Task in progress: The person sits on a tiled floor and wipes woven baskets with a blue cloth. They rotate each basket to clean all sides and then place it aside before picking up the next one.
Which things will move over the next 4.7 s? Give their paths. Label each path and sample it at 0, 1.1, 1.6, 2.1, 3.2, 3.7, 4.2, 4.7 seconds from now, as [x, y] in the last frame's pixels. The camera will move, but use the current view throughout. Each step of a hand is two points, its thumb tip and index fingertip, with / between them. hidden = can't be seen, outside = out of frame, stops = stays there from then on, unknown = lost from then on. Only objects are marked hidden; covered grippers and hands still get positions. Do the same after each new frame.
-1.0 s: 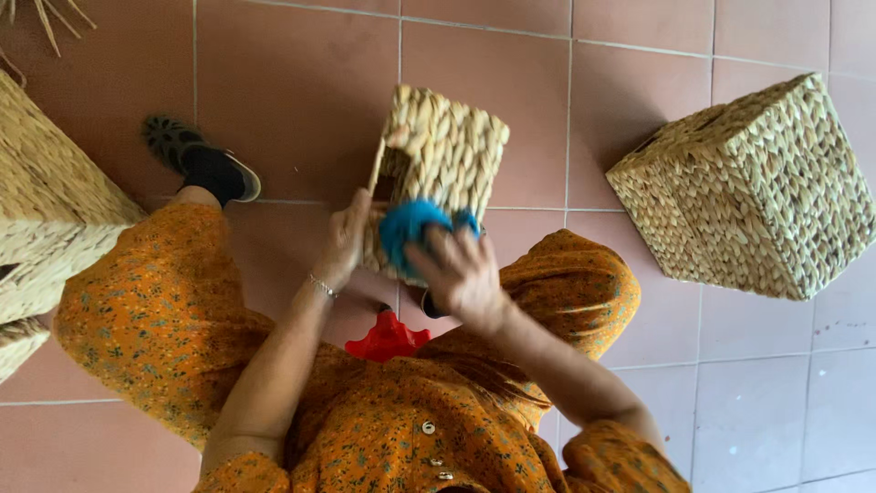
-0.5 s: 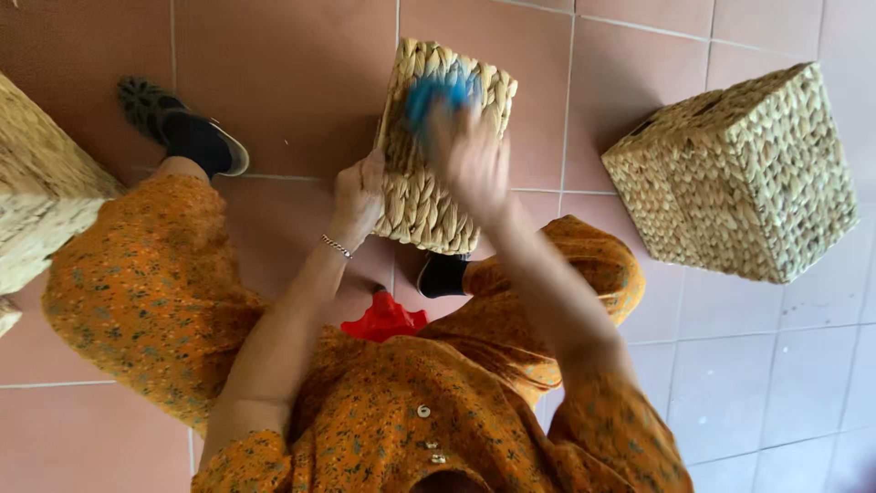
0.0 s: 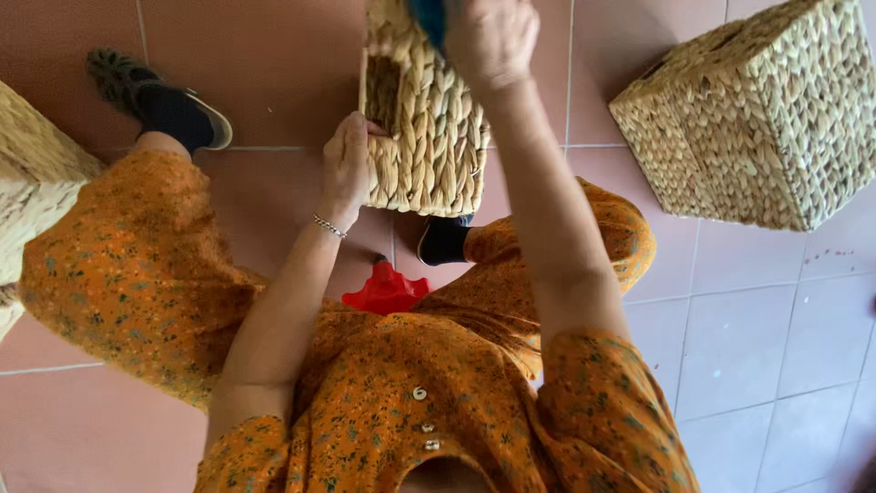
small woven basket: [427, 103] [409, 107] [390, 110] [401, 123] [422, 126] [432, 136] [419, 102] [411, 95]
blue cloth: [430, 19] [392, 184] [383, 148] outside [421, 209] [590, 150] [364, 183] [363, 164]
left hand: [358, 122]/[379, 143] [346, 120]/[367, 139] [324, 121]/[349, 136] [339, 122]/[360, 125] [363, 105]/[376, 110] [388, 72]/[381, 104] [314, 164]/[326, 181] [315, 145]/[323, 151]
right hand: [472, 10]/outside [408, 203]/[394, 178] [379, 183]/[381, 137] [432, 20]/outside [430, 239]/[429, 213] [596, 164]/[610, 129] [379, 207]/[360, 178] [372, 184]/[353, 168]

